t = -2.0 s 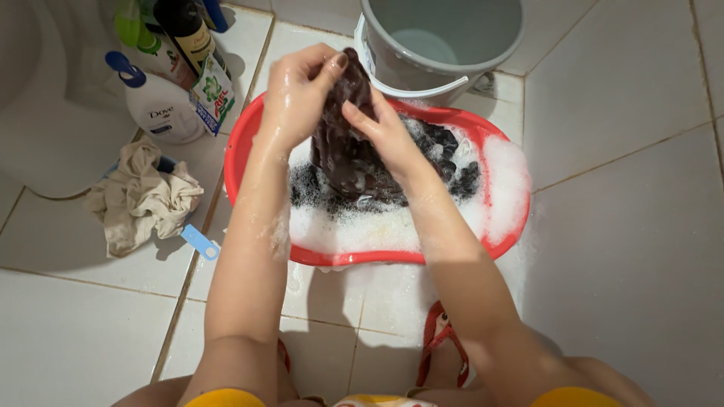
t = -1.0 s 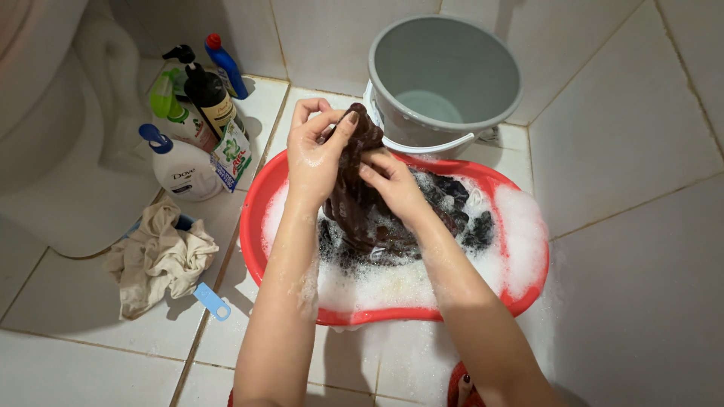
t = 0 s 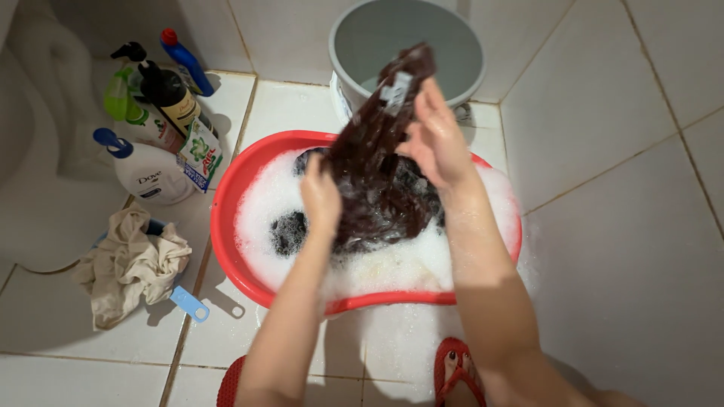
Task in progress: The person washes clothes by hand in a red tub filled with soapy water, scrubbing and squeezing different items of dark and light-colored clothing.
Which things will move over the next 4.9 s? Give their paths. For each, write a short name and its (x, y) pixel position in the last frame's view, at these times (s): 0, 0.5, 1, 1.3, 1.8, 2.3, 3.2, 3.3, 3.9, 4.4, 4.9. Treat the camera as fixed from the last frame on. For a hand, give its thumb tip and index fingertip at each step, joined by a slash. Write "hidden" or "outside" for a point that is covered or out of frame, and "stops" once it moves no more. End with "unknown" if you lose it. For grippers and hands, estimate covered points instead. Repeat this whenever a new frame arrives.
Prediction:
dark brown garment: (376, 170) (321, 185) (356, 195) (365, 182) (350, 200) (368, 174) (332, 230) (330, 222) (361, 199) (353, 182) (358, 212)
left hand: (327, 164)/(329, 153) (297, 109)/(298, 104) (330, 157)/(333, 156) (362, 193)/(357, 187) (332, 159)/(340, 157) (316, 210)/(333, 184) (345, 170)/(348, 179) (362, 177)/(362, 183) (357, 201)/(341, 159) (300, 134)/(325, 141) (325, 129)/(329, 143)
right hand: (423, 94)/(411, 65) (351, 159)/(326, 172) (374, 165)/(374, 138) (388, 148)/(385, 121) (371, 161)/(364, 155) (408, 120)/(384, 117) (362, 182)/(351, 187) (389, 186)/(378, 186) (415, 151)/(359, 159) (423, 132)/(393, 128) (398, 170)/(360, 178)

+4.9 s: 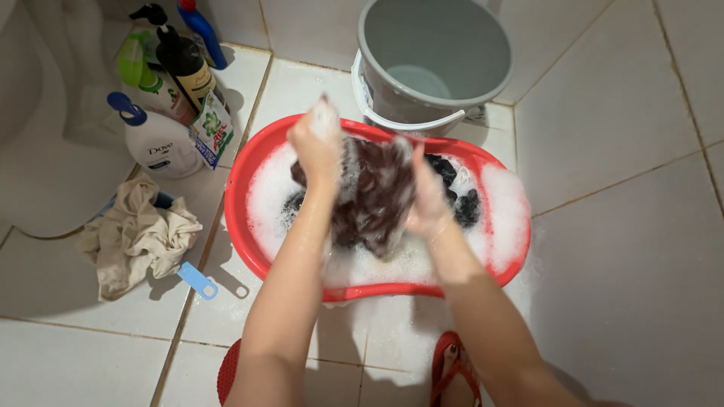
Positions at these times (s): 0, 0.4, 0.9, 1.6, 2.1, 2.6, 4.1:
dark brown garment: (364, 194) (396, 160) (358, 186) (366, 184) (386, 186) (387, 171) (346, 186)
left hand: (338, 105)/(340, 120) (371, 172)/(368, 137) (343, 135)/(326, 109) (356, 149)/(344, 131) (363, 195)/(367, 164) (345, 144)/(360, 125) (386, 164)/(385, 157)
right hand: (411, 155)/(370, 160) (491, 121)/(409, 111) (427, 153)/(362, 164) (408, 152)/(368, 155) (393, 170)/(385, 147) (425, 132)/(407, 132) (402, 164)/(384, 170)

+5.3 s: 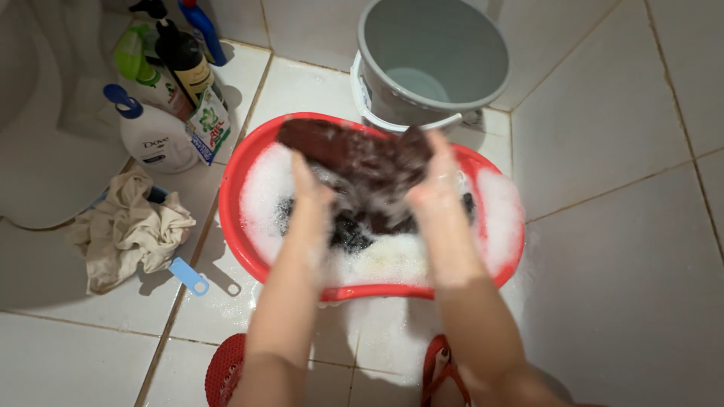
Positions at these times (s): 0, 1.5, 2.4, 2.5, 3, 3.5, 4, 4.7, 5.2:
dark brown garment: (362, 167) (378, 192) (336, 191) (338, 196) (391, 169) (423, 168) (396, 172) (390, 163) (434, 181)
left hand: (304, 136)/(339, 132) (342, 206)/(351, 180) (346, 255)/(353, 242) (345, 253)/(348, 241) (329, 144)/(338, 125) (474, 5)/outside (420, 186)/(382, 103) (367, 176)/(365, 137) (454, 222)/(453, 151)
right hand: (431, 125)/(416, 125) (434, 202)/(426, 177) (378, 251)/(378, 229) (378, 257)/(376, 235) (458, 181)/(442, 147) (444, 113)/(463, 19) (387, 136)/(390, 125) (515, 136)/(515, 131) (455, 168)/(433, 153)

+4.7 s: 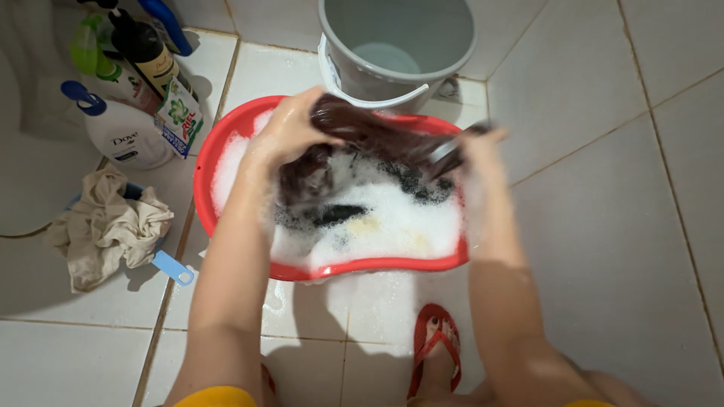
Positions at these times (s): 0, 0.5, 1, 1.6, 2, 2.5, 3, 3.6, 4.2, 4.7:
dark brown garment: (362, 136) (400, 146) (356, 160) (326, 155) (363, 164) (370, 116) (344, 137) outside hidden hidden
left hand: (339, 148)/(334, 110) (417, 180)/(410, 110) (325, 133)/(327, 149) (338, 142)/(326, 117) (396, 216)/(406, 219) (342, 84)/(330, 81) (319, 105)/(331, 100) outside (243, 81)/(242, 72) (353, 177)/(338, 163)
right hand: (481, 99)/(481, 95) (424, 134)/(401, 121) (373, 144)/(358, 129) (349, 183)/(323, 139) (386, 144)/(373, 130) (400, 103)/(399, 99) (372, 107)/(372, 107) (333, 95)/(325, 81) (379, 164)/(376, 165) (492, 161)/(483, 159)

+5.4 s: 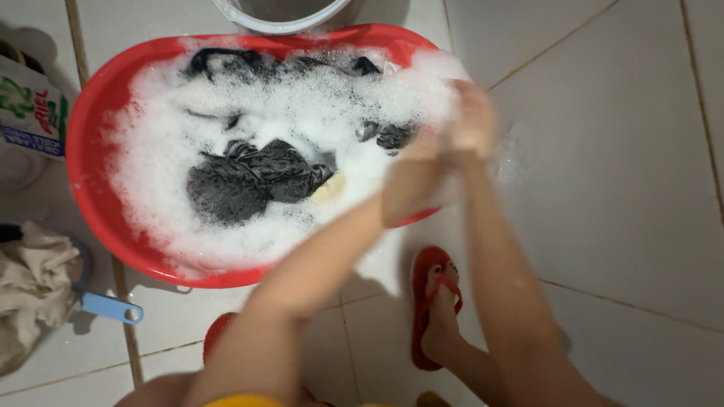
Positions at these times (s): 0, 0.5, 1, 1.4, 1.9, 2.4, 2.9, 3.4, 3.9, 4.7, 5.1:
left hand: (438, 160)/(438, 147) (233, 138)/(204, 97) (273, 101)/(276, 87) (276, 105)/(274, 76) (181, 88)/(162, 73) (188, 105)/(164, 82) (280, 195)/(290, 146) (298, 186)/(293, 166) (207, 137)/(178, 113) (268, 145)/(242, 125) (184, 137)/(121, 148)
right hand: (456, 104)/(451, 92) (284, 132)/(281, 98) (359, 143)/(361, 130) (374, 160)/(374, 150) (350, 158)/(348, 142) (403, 107)/(402, 108) (334, 195)/(314, 168) (348, 209)/(337, 210) (394, 63)/(378, 61) (428, 36)/(413, 35) (394, 55)/(380, 55)

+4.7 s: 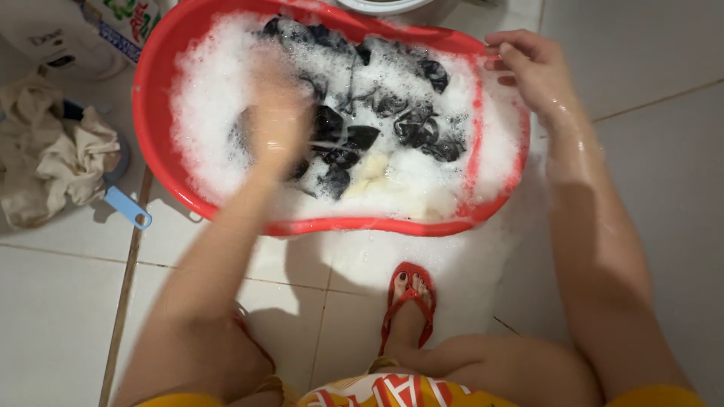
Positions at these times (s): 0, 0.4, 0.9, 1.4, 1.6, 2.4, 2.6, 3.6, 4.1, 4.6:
pale yellow and black garment: (376, 175) (376, 175) (376, 175) (376, 175) (376, 175) (376, 175) (376, 175) (339, 166) (338, 15) (311, 109)
left hand: (313, 109)/(296, 81) (240, 76)/(182, 68) (489, 116)/(487, 103) (542, 189)/(547, 176) (526, 177)/(535, 156) (370, 52)/(354, 27) (516, 157)/(509, 145) (303, 161)/(317, 155) outside (329, 107)/(307, 51)
right hand: (505, 48)/(490, 43) (463, 57)/(449, 53) (539, 51)/(521, 51) (536, 40)/(517, 44) (423, 106)/(415, 107) (524, 72)/(518, 75) (538, 61)/(529, 66) (401, 156)/(390, 155) outside (363, 159)/(342, 120)

